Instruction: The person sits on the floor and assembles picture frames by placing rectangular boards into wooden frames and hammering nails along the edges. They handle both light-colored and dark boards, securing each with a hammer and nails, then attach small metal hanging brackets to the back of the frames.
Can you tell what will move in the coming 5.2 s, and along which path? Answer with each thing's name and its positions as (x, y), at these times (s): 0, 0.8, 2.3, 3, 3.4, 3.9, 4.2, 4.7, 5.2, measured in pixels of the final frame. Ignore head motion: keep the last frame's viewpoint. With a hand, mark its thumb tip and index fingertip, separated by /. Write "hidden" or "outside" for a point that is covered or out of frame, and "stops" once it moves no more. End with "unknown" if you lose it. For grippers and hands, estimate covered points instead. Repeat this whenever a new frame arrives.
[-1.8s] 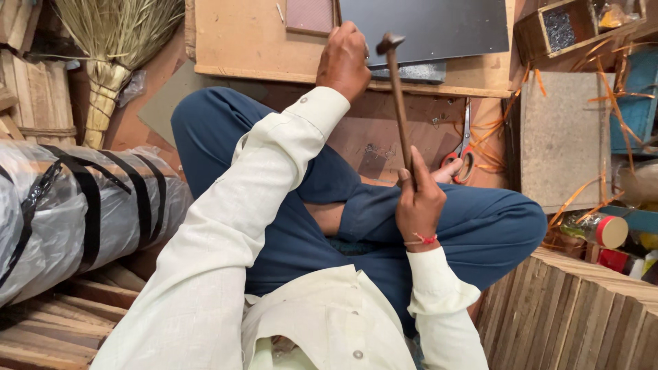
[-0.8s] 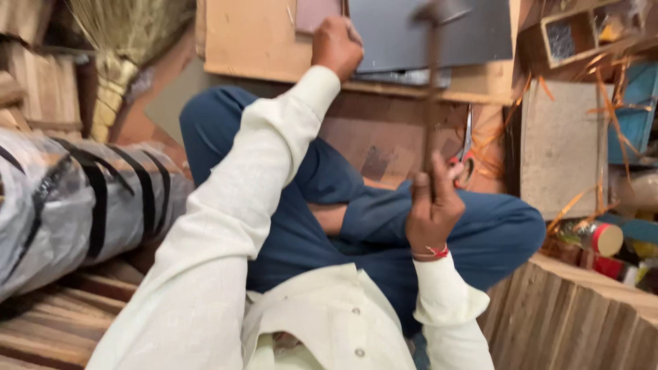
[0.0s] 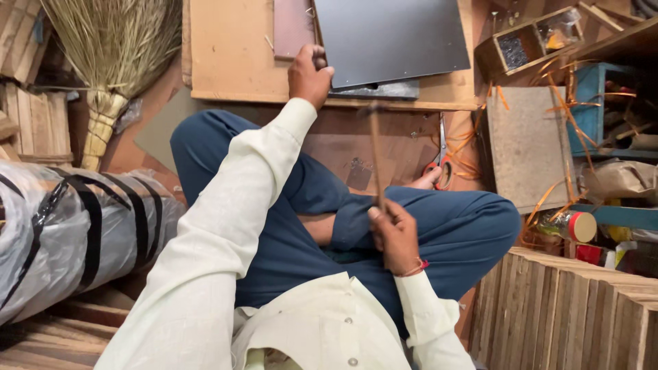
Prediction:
wooden-handled hammer: (377, 164) (367, 202) stops
picture frame with dark gray backing board: (391, 37) (385, 45) (390, 22) (406, 25) (403, 27) (389, 5) (361, 38) (369, 66) (369, 66)
left hand: (332, 67)/(322, 50) (329, 83)/(322, 78) (323, 76)/(318, 72) (367, 6)/outside (361, 5)/outside (305, 20)/(297, 1) (300, 70)/(281, 54) (343, 116)/(337, 107) (355, 124)/(357, 124)
right hand: (375, 212)/(372, 203) (448, 134)/(451, 131) (400, 130)/(400, 128) (377, 117)/(377, 113) (351, 109)/(348, 106) (400, 104)/(398, 93) (413, 125)/(414, 118) (372, 128)/(369, 126) (374, 126)/(370, 123)

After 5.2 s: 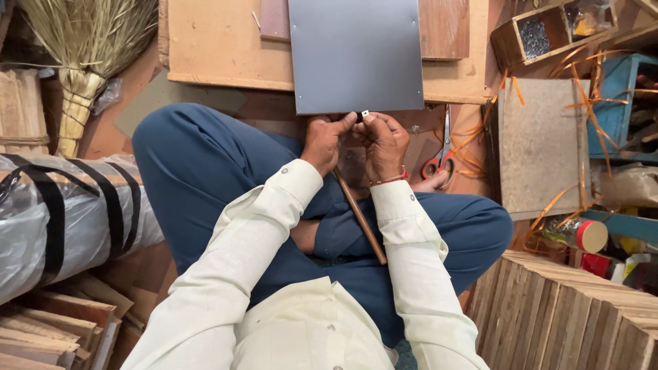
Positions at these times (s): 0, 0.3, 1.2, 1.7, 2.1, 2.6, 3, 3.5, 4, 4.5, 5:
picture frame with dark gray backing board: (356, 53) (356, 53) (356, 53) (356, 53) (356, 53) (356, 53) (356, 53) (368, 28) (358, 31) stops
small metal hanging bracket: (365, 115) (364, 116) (365, 117) (366, 117) (365, 117) (363, 117) (363, 117) (361, 74) stops
left hand: (351, 115)/(354, 114) (351, 115)/(354, 115) (353, 117)/(356, 118) (354, 118)/(358, 120) (356, 118)/(359, 121) (355, 117)/(359, 121) (350, 116)/(358, 115) (337, 55)/(339, 68) (351, 113)/(348, 111) (362, 147)/(362, 147) (372, 142)/(372, 137)
right hand: (372, 118)/(368, 114) (372, 118)/(367, 116) (374, 120)/(369, 117) (374, 120)/(367, 121) (372, 118)/(365, 118) (370, 117)/(364, 118) (376, 118)/(370, 118) (452, 133)/(449, 129) (433, 137)/(430, 135) (435, 149)/(431, 143) (422, 143)/(419, 140)

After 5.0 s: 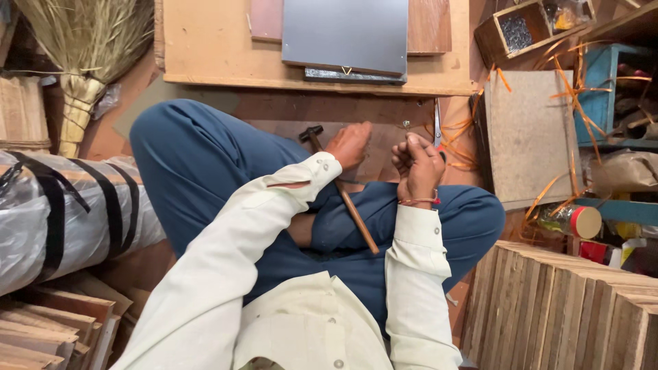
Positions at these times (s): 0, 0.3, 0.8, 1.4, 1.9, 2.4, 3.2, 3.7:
wooden-handled hammer: (342, 191) (342, 191) (335, 179) (381, 146) (366, 92) (368, 99) (371, 73) (346, 101)
left hand: (365, 140)/(365, 135) (349, 95)/(358, 93) (341, 57)/(348, 62) (345, 63)/(349, 64) (347, 63)/(350, 65) (345, 61)/(348, 65) (335, 58)/(339, 58) (335, 60)/(341, 60)
right hand: (413, 138)/(410, 136) (352, 162)/(353, 158) (340, 177)/(340, 164) (372, 196)/(372, 183) (386, 163)/(392, 146) (390, 158)/(397, 143) (398, 154)/(405, 135) (396, 148)/(404, 136)

